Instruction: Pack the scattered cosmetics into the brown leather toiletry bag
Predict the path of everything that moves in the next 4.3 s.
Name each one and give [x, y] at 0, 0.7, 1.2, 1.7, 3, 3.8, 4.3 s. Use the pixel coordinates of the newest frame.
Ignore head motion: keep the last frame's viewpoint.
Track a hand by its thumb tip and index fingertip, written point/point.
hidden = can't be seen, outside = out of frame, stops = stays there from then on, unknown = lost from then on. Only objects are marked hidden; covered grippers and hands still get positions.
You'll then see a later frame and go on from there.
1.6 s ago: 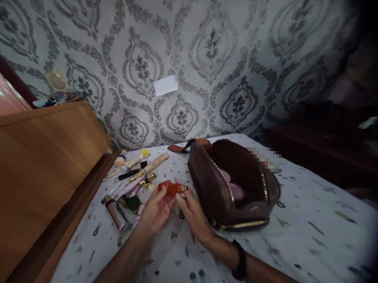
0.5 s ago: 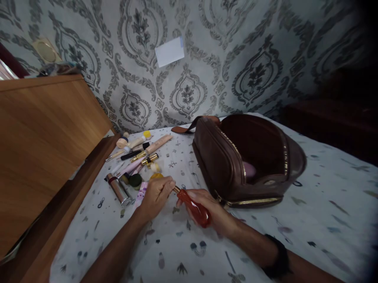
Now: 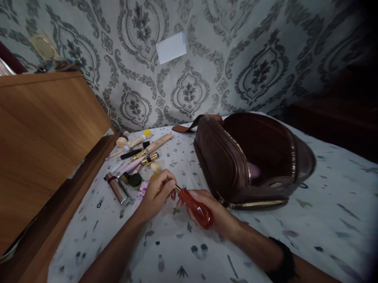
left hand: [176, 179]/[175, 188] [175, 181]/[176, 187] [172, 178]/[168, 196] [174, 182]/[173, 189] [174, 186]/[171, 190] [173, 190]/[170, 188] [174, 191]/[171, 188]
right hand: [188, 188]/[180, 207] [188, 187]/[179, 206] [184, 192]/[176, 210] [186, 190]/[178, 208] [187, 190]/[179, 205] [185, 195]/[177, 204] [182, 195]/[182, 208]

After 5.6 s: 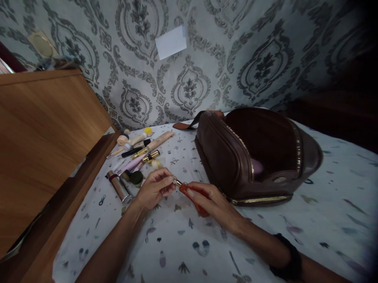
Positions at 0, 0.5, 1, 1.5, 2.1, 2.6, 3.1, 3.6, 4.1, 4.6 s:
red perfume bottle with gold top: [194, 199] [194, 200] [197, 202] [197, 205] [199, 205] [198, 204] [197, 205] [199, 205] [198, 197] [198, 200]
left hand: [176, 176]/[171, 181] [178, 180]/[173, 184] [176, 180]/[178, 181] [176, 181]/[174, 190] [176, 183]/[174, 190] [173, 180]/[173, 187] [174, 180]/[170, 191] [173, 184]/[172, 191] [172, 180]/[179, 183] [173, 185]/[189, 189]
right hand: [183, 188]/[190, 203] [182, 189]/[191, 206] [188, 185]/[191, 204] [189, 185]/[182, 204] [188, 185]/[180, 205] [188, 185]/[181, 203] [188, 186]/[180, 204] [189, 182]/[182, 208] [191, 183]/[192, 192] [190, 190]/[197, 200]

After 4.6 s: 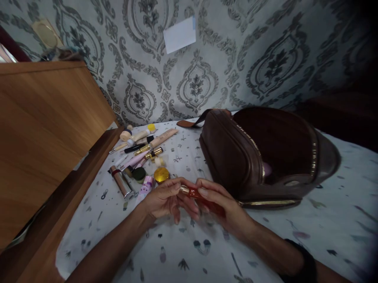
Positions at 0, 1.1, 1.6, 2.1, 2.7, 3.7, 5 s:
red perfume bottle with gold top: [204, 200] [206, 196] [202, 195] [198, 208] [199, 216] [285, 183] hidden
left hand: [178, 183]/[194, 188] [185, 180]/[185, 179] [195, 190]/[194, 187] [196, 192]/[192, 195] [202, 200]/[198, 204] [209, 189]/[213, 195] unknown
right hand: [196, 189]/[202, 199] [198, 181]/[205, 194] [201, 170]/[191, 188] [196, 186]/[184, 176] [198, 188]/[197, 188] [303, 154]/[278, 161] unknown

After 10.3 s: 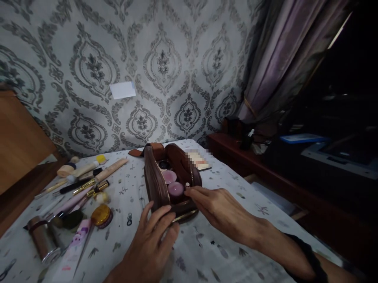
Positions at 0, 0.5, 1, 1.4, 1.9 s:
left hand: [167, 231]/[178, 228] [157, 242]/[162, 239] [103, 201]/[110, 199] [75, 189]/[73, 188] [81, 188]/[79, 187]

